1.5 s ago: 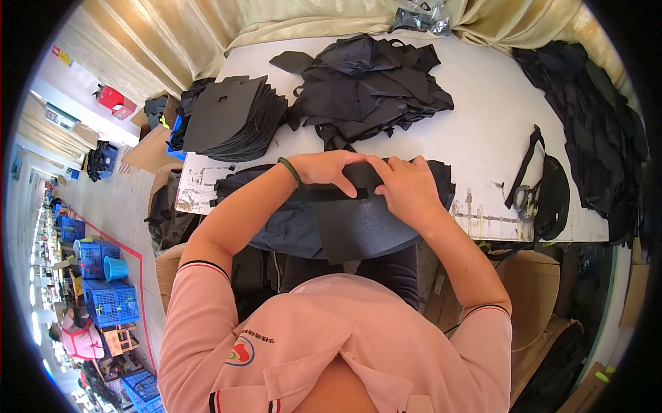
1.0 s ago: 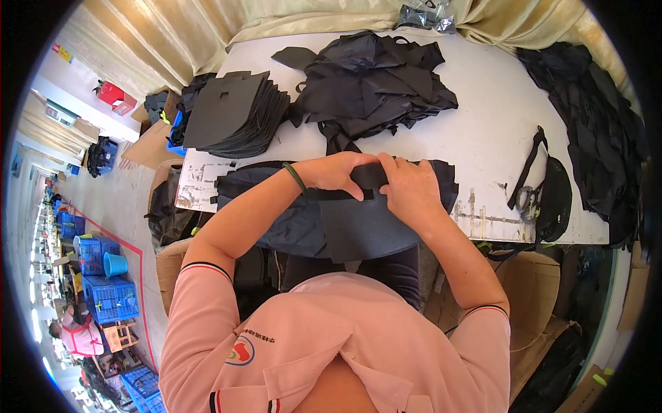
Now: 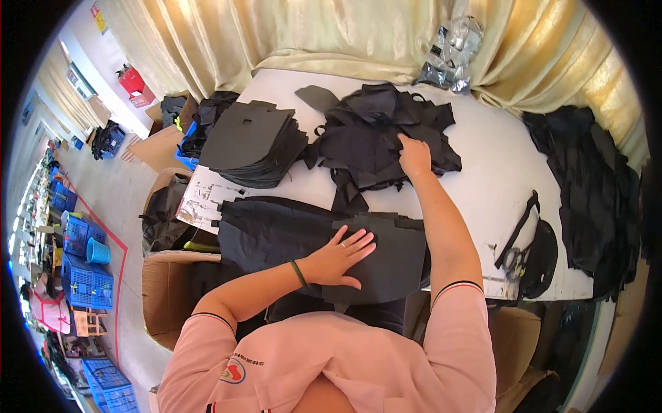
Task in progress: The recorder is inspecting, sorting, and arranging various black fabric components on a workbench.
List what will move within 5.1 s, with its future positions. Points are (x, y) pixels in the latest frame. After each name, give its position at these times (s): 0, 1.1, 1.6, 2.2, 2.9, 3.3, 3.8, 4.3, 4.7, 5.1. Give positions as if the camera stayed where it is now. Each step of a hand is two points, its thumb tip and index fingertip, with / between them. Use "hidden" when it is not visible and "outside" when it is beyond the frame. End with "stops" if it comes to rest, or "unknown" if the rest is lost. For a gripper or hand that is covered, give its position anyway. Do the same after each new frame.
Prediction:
long black fabric piece with strap: (367, 145) (343, 150) (324, 169) (328, 298) (319, 252) (319, 246) (310, 255) (300, 261) (307, 251) (311, 253)
left hand: (360, 286)/(375, 247) (343, 135)/(339, 110) (336, 110)/(324, 85) (227, 184)/(233, 173) (239, 229)/(233, 229) (231, 218)/(223, 218) (245, 198)/(234, 206) (247, 159)/(238, 150) (308, 277)/(297, 259) (274, 253)/(275, 244)
right hand: (402, 151)/(401, 137) (334, 67)/(343, 70) (357, 135)/(332, 103) (418, 317)/(408, 323) (409, 241)/(401, 237) (367, 299)/(352, 254) (353, 230)/(348, 186) (335, 213)/(329, 205) (351, 234)/(350, 224) (359, 238)/(358, 224)

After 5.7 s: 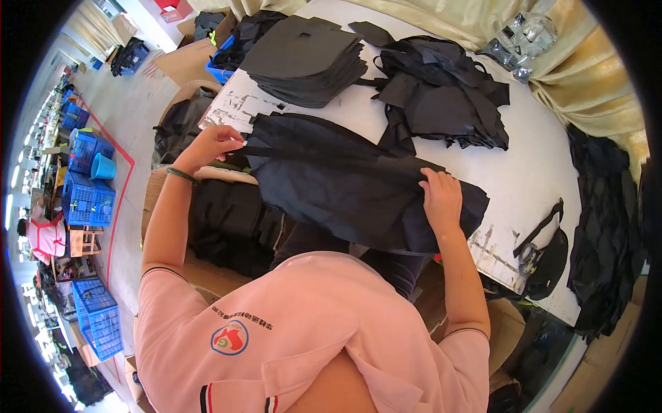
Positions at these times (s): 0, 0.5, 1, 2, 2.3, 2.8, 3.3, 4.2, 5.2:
long black fabric piece with strap: (352, 186) (348, 187) (349, 187) (363, 186) (361, 197) (350, 187) (367, 194) (429, 224) (419, 183)
dark grey slotted stiff panel: (297, 46) (297, 46) (297, 46) (297, 46) (297, 46) (298, 45) (344, 69) (370, 165) (408, 206)
left hand: (241, 146)/(241, 146) (274, 172)/(268, 166) (280, 167)/(276, 157) (299, 87)/(304, 79) (377, 101)/(381, 72) (290, 78)/(295, 57) (288, 97)/(299, 83) (374, 136)/(386, 123) (266, 108)/(262, 90)
right hand: (424, 184)/(426, 172) (427, 185)/(429, 178) (429, 185)/(430, 179) (402, 188)/(408, 148) (383, 132)/(386, 92) (392, 145)/(382, 123) (394, 110)/(406, 94) (416, 132)/(408, 135) (437, 192)/(441, 170)

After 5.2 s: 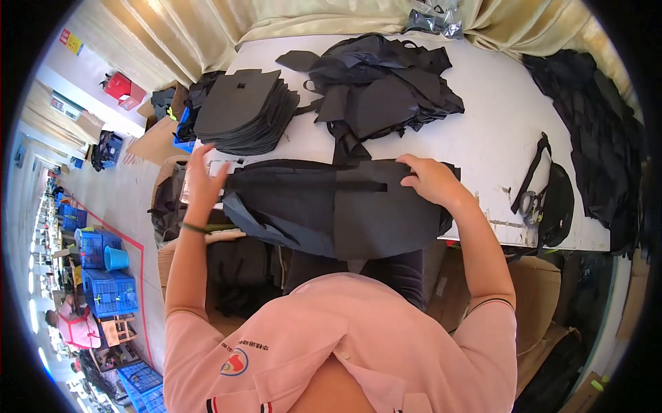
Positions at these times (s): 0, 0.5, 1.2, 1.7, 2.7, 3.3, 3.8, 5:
long black fabric piece with strap: (378, 105) (378, 105) (378, 105) (384, 101) (377, 245) (403, 219) (324, 275) (308, 219)
left hand: (222, 170)/(214, 156) (370, 195)/(388, 179) (379, 207)/(399, 166) (371, 247)/(390, 206) (375, 195)/(397, 195) (369, 174)/(376, 158) (220, 236)/(212, 227) (300, 174)/(295, 161)
right hand: (403, 185)/(400, 163) (400, 195)/(396, 164) (408, 191)/(408, 163) (397, 106)/(406, 89) (404, 255)/(411, 245) (437, 251)/(429, 250) (462, 311)/(455, 309) (303, 189)/(297, 147)

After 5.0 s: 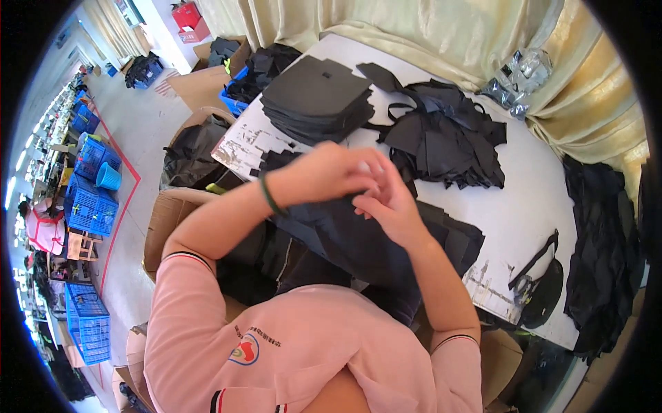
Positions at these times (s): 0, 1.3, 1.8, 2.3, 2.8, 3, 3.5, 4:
long black fabric piece with strap: (357, 232) (362, 231) (398, 255) (313, 206) (330, 228) stops
dark grey slotted stiff panel: (316, 85) (361, 155) (359, 217) (379, 240) (403, 250) (403, 249) (405, 251) (414, 245)
left hand: (367, 189)/(365, 174) (302, 174)/(319, 160) (364, 199)/(373, 188) (258, 140)/(261, 138) (363, 195)/(371, 172) (400, 227)/(412, 215) (401, 233)/(426, 216) (384, 273)/(415, 239)
right hand: (362, 202)/(369, 161) (392, 172)/(394, 170) (402, 190)/(378, 193) (415, 223)/(411, 206) (426, 235)/(427, 210) (423, 237)/(427, 205) (428, 234)/(432, 207) (439, 196)/(445, 179)

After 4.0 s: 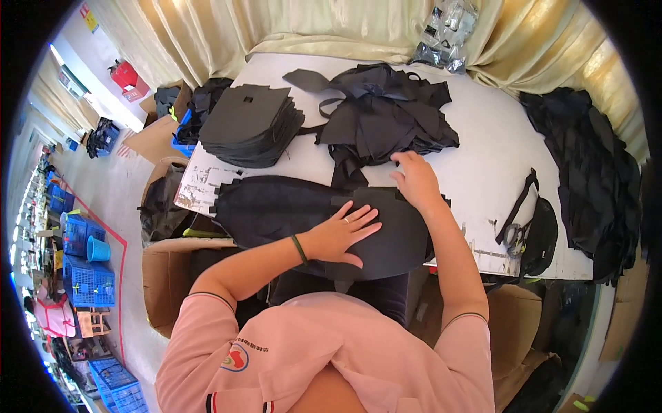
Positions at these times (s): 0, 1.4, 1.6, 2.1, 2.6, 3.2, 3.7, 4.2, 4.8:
long black fabric piece with strap: (372, 124) (363, 127) (331, 130) (321, 165) (314, 264) (321, 224) (309, 228) stops
left hand: (359, 267)/(380, 225) (310, 99)/(310, 82) (318, 105)/(312, 94) (243, 152)/(243, 137) (201, 232)/(198, 223) (238, 201)/(235, 193) (236, 175)/(227, 178) (250, 145)/(242, 125) (229, 133)/(234, 118)
right hand: (393, 177)/(394, 159) (359, 92)/(383, 33) (329, 143)/(319, 90) (416, 189)/(412, 183) (406, 281)/(403, 268) (369, 257)/(364, 221) (346, 218)/(342, 181) (322, 179)/(314, 175) (314, 179)/(314, 179)

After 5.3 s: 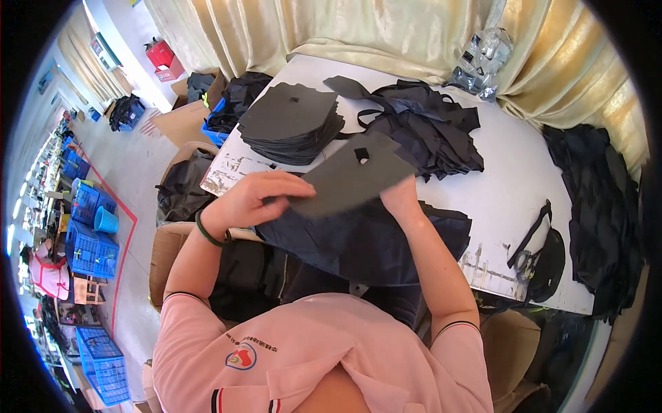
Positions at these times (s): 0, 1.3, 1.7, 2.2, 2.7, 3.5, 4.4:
long black fabric piece with strap: (352, 243) (355, 229) (355, 229) (337, 239) (330, 241) (332, 235) (332, 235)
dark grey slotted stiff panel: (350, 178) (396, 239) (390, 244) (382, 248) (381, 246) (383, 243) (398, 248)
left hand: (289, 199)/(308, 184) (273, 170)/(269, 157) (376, 229)/(369, 210) (363, 234)/(358, 224) (373, 231)/(372, 219) (376, 234)/(390, 219) (389, 235)/(395, 224)
right hand: (365, 167)/(368, 163) (417, 222)/(413, 200) (409, 229)/(406, 199) (399, 234)/(399, 208) (402, 231)/(403, 205) (413, 224)/(411, 201) (429, 223)/(426, 223)

